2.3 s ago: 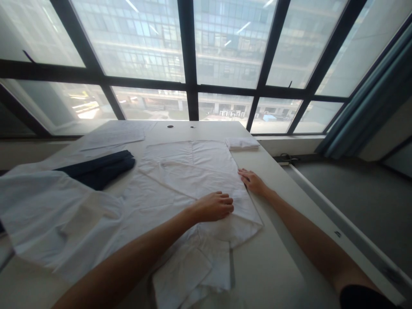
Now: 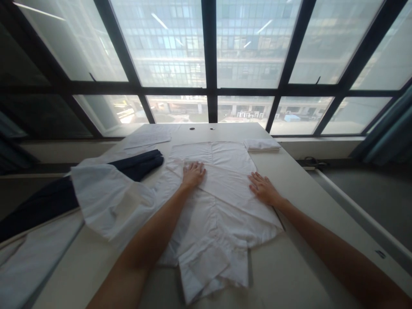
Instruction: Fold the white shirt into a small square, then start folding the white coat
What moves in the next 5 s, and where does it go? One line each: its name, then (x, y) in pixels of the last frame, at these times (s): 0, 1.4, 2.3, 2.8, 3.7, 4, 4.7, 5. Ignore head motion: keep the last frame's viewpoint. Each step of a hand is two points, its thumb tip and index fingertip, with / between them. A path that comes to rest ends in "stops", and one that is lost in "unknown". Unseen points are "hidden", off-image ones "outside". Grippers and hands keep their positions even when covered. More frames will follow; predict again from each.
right hand: (251, 185)/(248, 176) (251, 186)/(248, 178) (242, 199)/(237, 186) (235, 224)/(224, 208) (254, 183)/(252, 176) (256, 180)/(256, 174) (257, 179)/(257, 174) (259, 178)/(260, 173)

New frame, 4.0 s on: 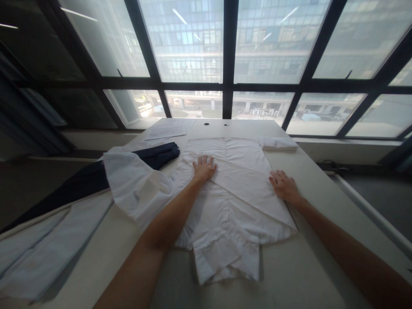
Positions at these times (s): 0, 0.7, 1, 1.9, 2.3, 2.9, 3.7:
white shirt: (219, 194) (219, 194) (219, 194) (219, 194) (219, 194) (223, 192) (228, 190)
right hand: (270, 179)/(270, 173) (271, 178)/(271, 173) (273, 177)/(274, 172) (258, 191)/(253, 180) (259, 193)/(254, 182) (244, 190)/(238, 180) (216, 170)/(221, 157)

